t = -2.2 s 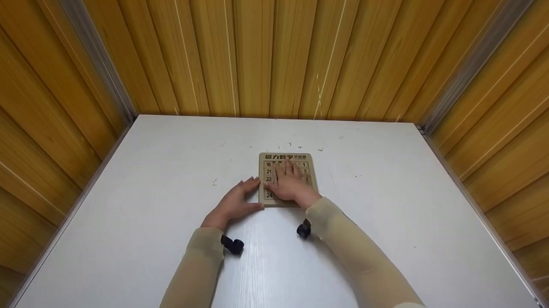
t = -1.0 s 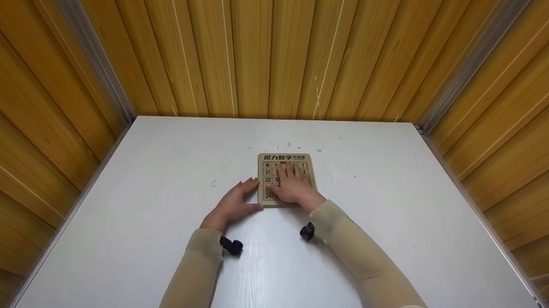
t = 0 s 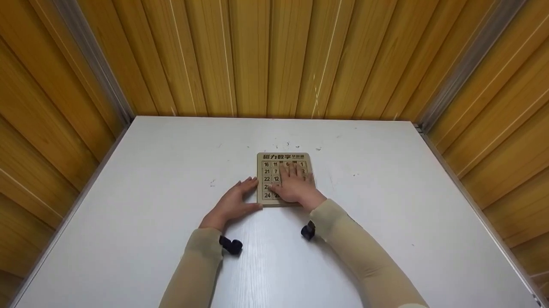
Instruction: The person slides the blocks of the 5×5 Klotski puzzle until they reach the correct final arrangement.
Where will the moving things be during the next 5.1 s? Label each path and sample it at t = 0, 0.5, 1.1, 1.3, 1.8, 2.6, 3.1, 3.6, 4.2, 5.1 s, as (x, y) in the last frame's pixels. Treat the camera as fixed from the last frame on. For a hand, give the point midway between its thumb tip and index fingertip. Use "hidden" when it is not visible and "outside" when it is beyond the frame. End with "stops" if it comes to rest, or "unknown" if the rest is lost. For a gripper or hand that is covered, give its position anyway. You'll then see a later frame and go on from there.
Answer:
right hand: (280, 176) (282, 175) (294, 175) (294, 175) (286, 176) (296, 181) unknown

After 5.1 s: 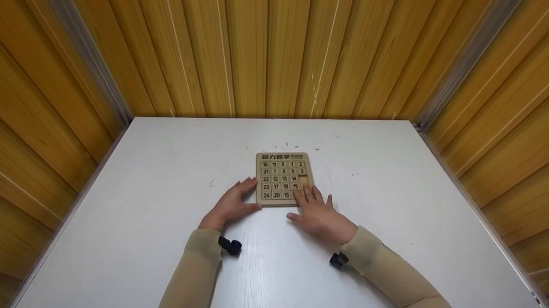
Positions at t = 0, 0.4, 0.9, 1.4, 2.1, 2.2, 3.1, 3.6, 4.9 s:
right hand: (296, 203) (295, 197) (297, 198) (298, 213) (294, 208) (291, 211) (300, 212) (281, 214) (272, 215)

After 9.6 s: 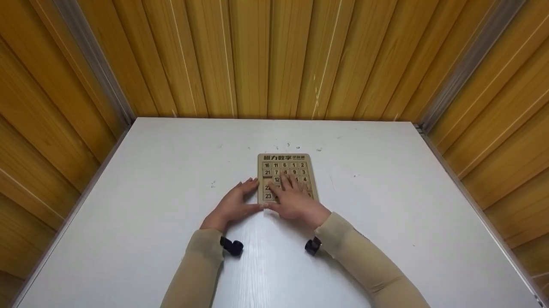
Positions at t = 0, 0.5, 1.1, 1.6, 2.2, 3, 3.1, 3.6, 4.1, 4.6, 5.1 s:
right hand: (270, 193) (270, 182) (269, 189) (269, 176) unknown

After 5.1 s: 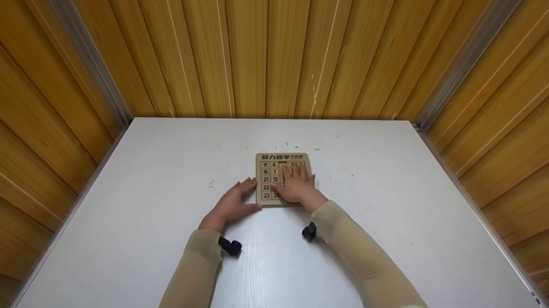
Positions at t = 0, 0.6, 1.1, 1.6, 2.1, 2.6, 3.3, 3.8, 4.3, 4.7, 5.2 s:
right hand: (282, 175) (277, 174) (292, 173) (287, 175) (292, 177) (294, 177) (293, 184) (293, 185) (295, 188) (297, 199) (295, 192)

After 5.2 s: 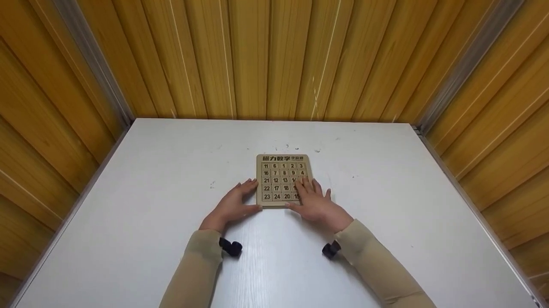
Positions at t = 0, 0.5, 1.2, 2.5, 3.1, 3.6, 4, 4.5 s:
right hand: (296, 194) (299, 209) (299, 205) unknown

